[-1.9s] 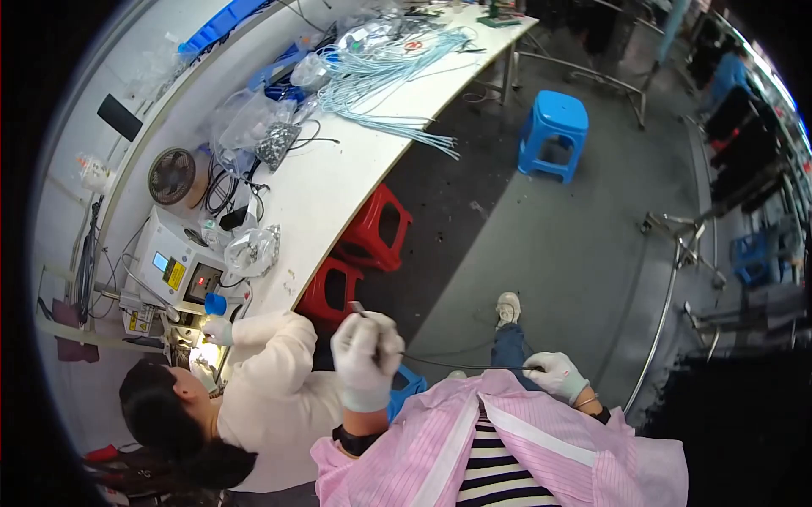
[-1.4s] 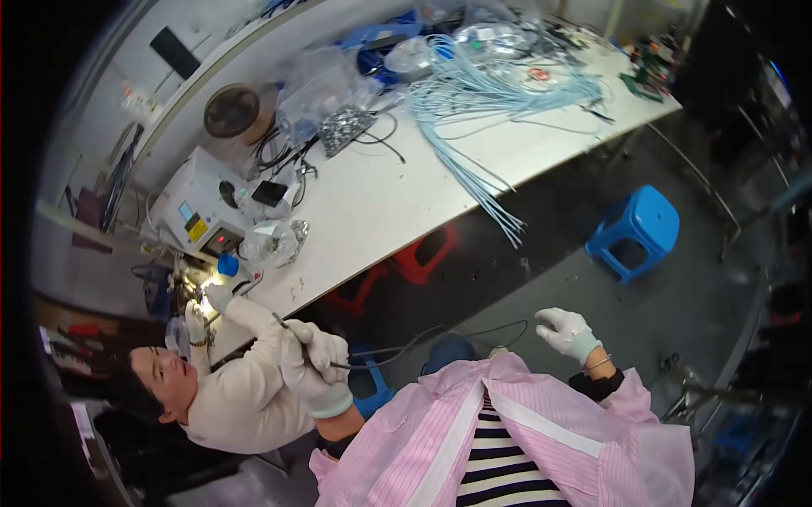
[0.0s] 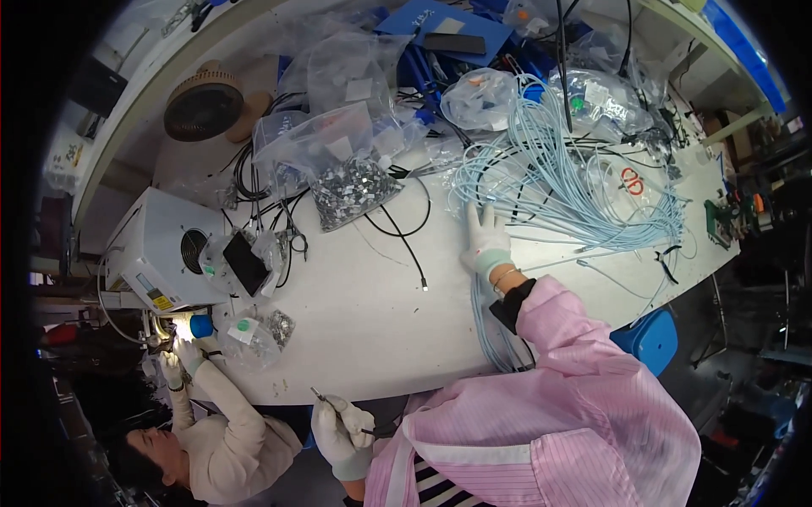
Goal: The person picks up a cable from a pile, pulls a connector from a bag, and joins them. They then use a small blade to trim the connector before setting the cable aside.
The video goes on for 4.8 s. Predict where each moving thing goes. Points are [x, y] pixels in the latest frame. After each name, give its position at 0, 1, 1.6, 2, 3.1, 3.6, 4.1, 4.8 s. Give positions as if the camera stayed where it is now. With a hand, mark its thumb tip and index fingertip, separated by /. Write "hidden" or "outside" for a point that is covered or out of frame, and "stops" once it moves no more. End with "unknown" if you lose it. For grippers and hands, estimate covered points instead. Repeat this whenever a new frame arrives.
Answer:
black cable with metal connector: [340, 416] [339, 391] [332, 421] [342, 414] [341, 401] [338, 417] [335, 451] [324, 428]
bundle of light blue cables: [552, 196] [571, 201] [564, 197] [548, 200] stops
empty clear plastic bag: [438, 158] [438, 158] [438, 158] [438, 158] [454, 109] [441, 37] stops
clear bag of metal connector shells: [345, 177] [345, 177] [345, 177] [345, 177] [345, 177] [345, 177] [341, 170] [370, 258]
left hand: [319, 405]/[338, 404] [323, 388]/[343, 387] [309, 407]/[328, 406] [325, 406]/[345, 402] [330, 394]/[346, 392] [325, 412]/[343, 411] [322, 448]/[337, 445] [310, 423]/[324, 420]
right hand: [474, 246]/[477, 206] [508, 214]/[514, 191] [493, 247]/[501, 217] [466, 283]/[449, 258] [489, 85]/[475, 81] [393, 236]/[383, 218] [356, 146]/[370, 135] [395, 262]/[401, 276]

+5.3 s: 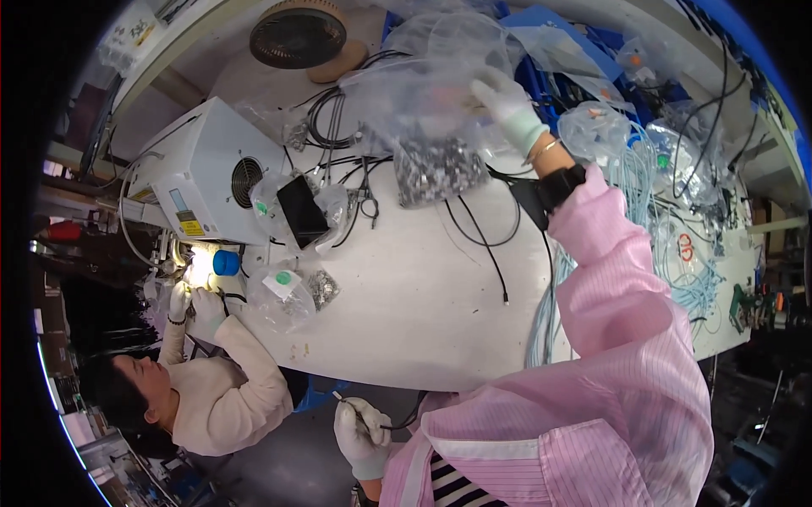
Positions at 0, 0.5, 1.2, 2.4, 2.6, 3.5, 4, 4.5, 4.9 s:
black cable with metal connector: [357, 413] [371, 396] [546, 386] [578, 392] [571, 389] [539, 399] [535, 398] [543, 416] [558, 414]
bundle of light blue cables: [634, 203] [634, 203] [634, 203] [634, 203] [634, 203] [634, 203] [634, 203] [624, 228] [613, 239]
clear bag of white parts with orange sticker: [593, 131] [593, 131] [593, 131] [593, 131] [593, 131] [602, 102] [578, 75] stops
small clear bag of dark parts: [681, 247] [681, 247] [681, 247] [686, 225] hidden hidden hidden [684, 230] [684, 230]
left hand: [341, 406]/[360, 404] [353, 383]/[377, 385] [537, 370]/[551, 376] [562, 382]/[582, 376] [555, 379]/[575, 373] [522, 394]/[543, 389] [519, 392]/[538, 387] [526, 411]/[548, 403] [542, 407]/[564, 398]
right hand: [472, 87]/[472, 94] [577, 342]/[577, 336] [651, 286]/[651, 275] [696, 224]/[698, 209] [688, 196]/[692, 179] [638, 90]/[639, 86] [609, 138]/[615, 110] [607, 247]/[613, 219] [613, 286]/[613, 260]

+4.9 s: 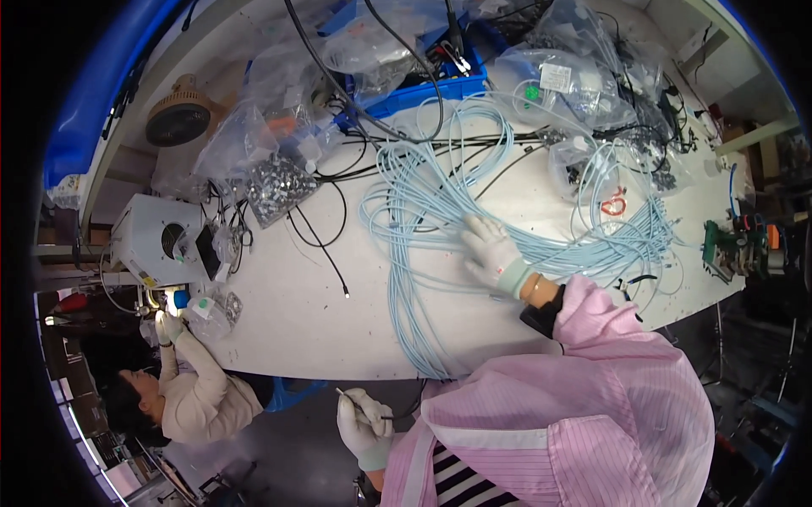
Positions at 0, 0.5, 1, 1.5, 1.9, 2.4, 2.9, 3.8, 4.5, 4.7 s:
black cable with metal connector: [357, 407] [352, 429] [319, 457] [314, 439] [356, 421] [509, 410] [521, 393] [545, 415] [456, 471] [438, 484]
bundle of light blue cables: [444, 209] [460, 208] [441, 203] [445, 355] stops
left hand: [338, 397]/[360, 392] [335, 423]/[352, 417] [307, 455]/[319, 448] [302, 435]/[315, 434] [342, 412]/[372, 410] [504, 393]/[496, 384] [515, 382]/[522, 368] [538, 411]/[549, 401] [454, 479]/[464, 474] [432, 492]/[437, 484]
right hand: [471, 261]/[464, 232] [462, 272]/[458, 245] [379, 314]/[385, 275] [327, 420]/[332, 414] [385, 459]/[374, 450] [555, 431]/[528, 409] [589, 376]/[574, 369] [579, 299]/[576, 296] [519, 465]/[501, 469] [481, 478]/[459, 480]

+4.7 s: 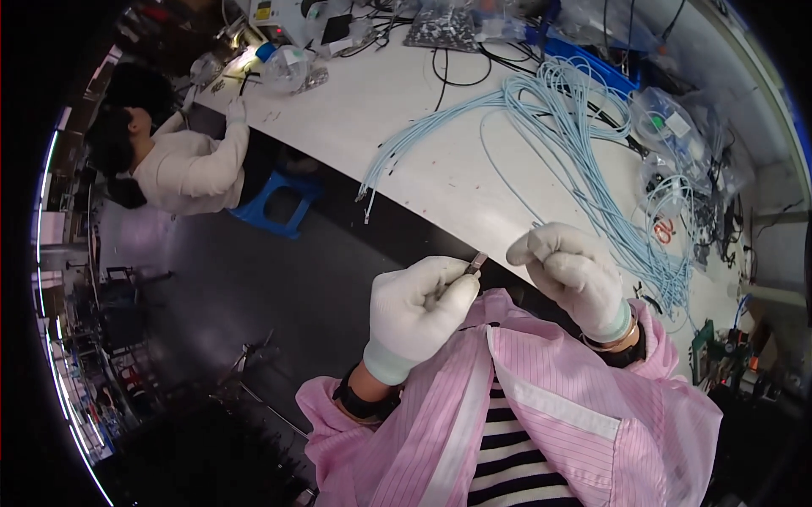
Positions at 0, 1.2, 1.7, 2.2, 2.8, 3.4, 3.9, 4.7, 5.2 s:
black cable with metal connector: [475, 266] [472, 282] [484, 280] [504, 280] [510, 286] [504, 277] [503, 285] [512, 280] [497, 247]
small metal blade: [533, 228] [469, 281] [479, 273] [489, 280] [503, 278] [509, 271] [498, 278] [505, 274] [497, 241]
left hand: [456, 277]/[470, 268] [466, 286]/[470, 285] [468, 284]/[457, 300] [484, 294]/[474, 294] [495, 297]/[492, 297] [496, 296]/[504, 285] [498, 302]/[494, 299] [514, 296]/[508, 297] [493, 254]/[502, 262]
right hand: [546, 270]/[521, 258] [493, 287]/[496, 274] [506, 287]/[504, 284] [508, 299]/[505, 301] [521, 295]/[519, 296] [531, 284]/[530, 291] [519, 288]/[524, 297] [519, 287]/[527, 305] [504, 252]/[507, 267]

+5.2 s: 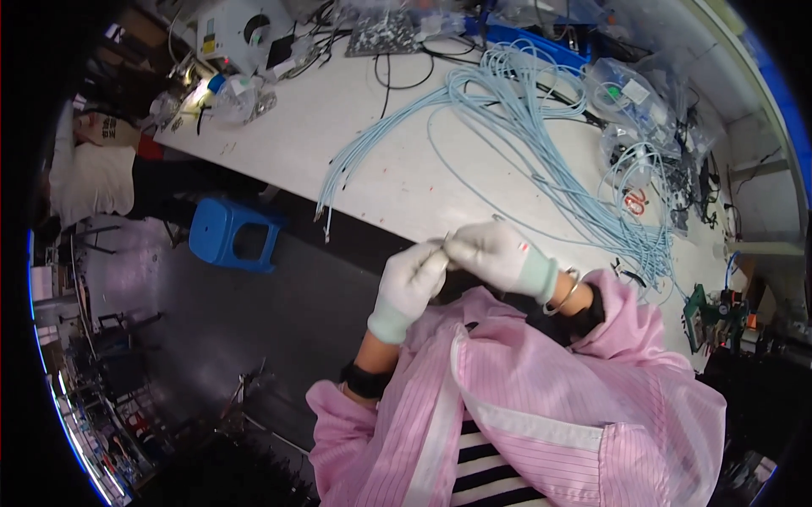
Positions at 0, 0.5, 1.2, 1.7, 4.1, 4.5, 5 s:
black cable with metal connector: [445, 250] [446, 285] [330, 294] [329, 264] [266, 273] [391, 285] [448, 316]
small metal blade: [444, 243] [447, 279] hidden hidden hidden hidden [438, 317]
left hand: [441, 258]/[453, 264] [442, 286]/[453, 300] [321, 269]/[340, 266] [326, 271]/[344, 254] [262, 275]/[274, 257] [385, 304]/[408, 300] [441, 329]/[444, 325]
right hand: [452, 254]/[459, 268] [446, 281]/[456, 300] [640, 114]/[639, 117] [690, 169]/[683, 170] [679, 113]/[673, 103] [506, 245]/[497, 233] [462, 321]/[463, 318]

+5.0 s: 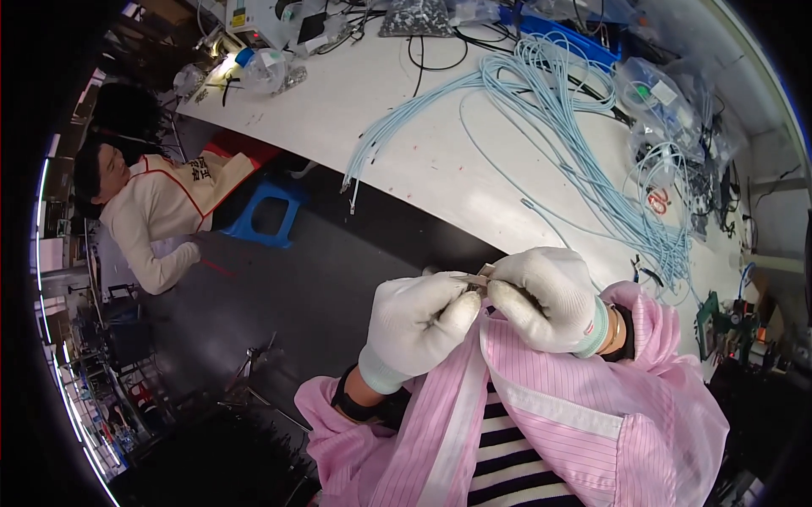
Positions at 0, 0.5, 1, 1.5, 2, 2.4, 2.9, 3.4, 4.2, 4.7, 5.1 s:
black cable with metal connector: [481, 280] [495, 282] [503, 278] [510, 281] [526, 271] [514, 271] [513, 269] [523, 264] [528, 271] stops
small metal blade: [471, 279] [476, 286] [492, 279] [495, 283] [504, 278] [505, 267] [506, 261] [512, 261] [518, 268] [518, 264] [528, 261]
left hand: [473, 292]/[475, 290] [490, 296]/[484, 288] [498, 297]/[491, 289] [504, 295]/[497, 287] [515, 286]/[508, 274] [507, 278]/[495, 278] [509, 287]/[488, 287] [518, 280]/[507, 276] [529, 290]/[501, 287] [522, 283]/[510, 284] [529, 279]/[514, 283]
right hand: [495, 284]/[497, 281] [501, 292]/[509, 297] [516, 286]/[518, 292] [518, 292]/[521, 302] [526, 288]/[531, 294] [533, 277]/[532, 280] [526, 273]/[527, 285] [532, 276]/[543, 292] [534, 282]/[542, 291] [540, 277]/[545, 285] [549, 274]/[552, 283]

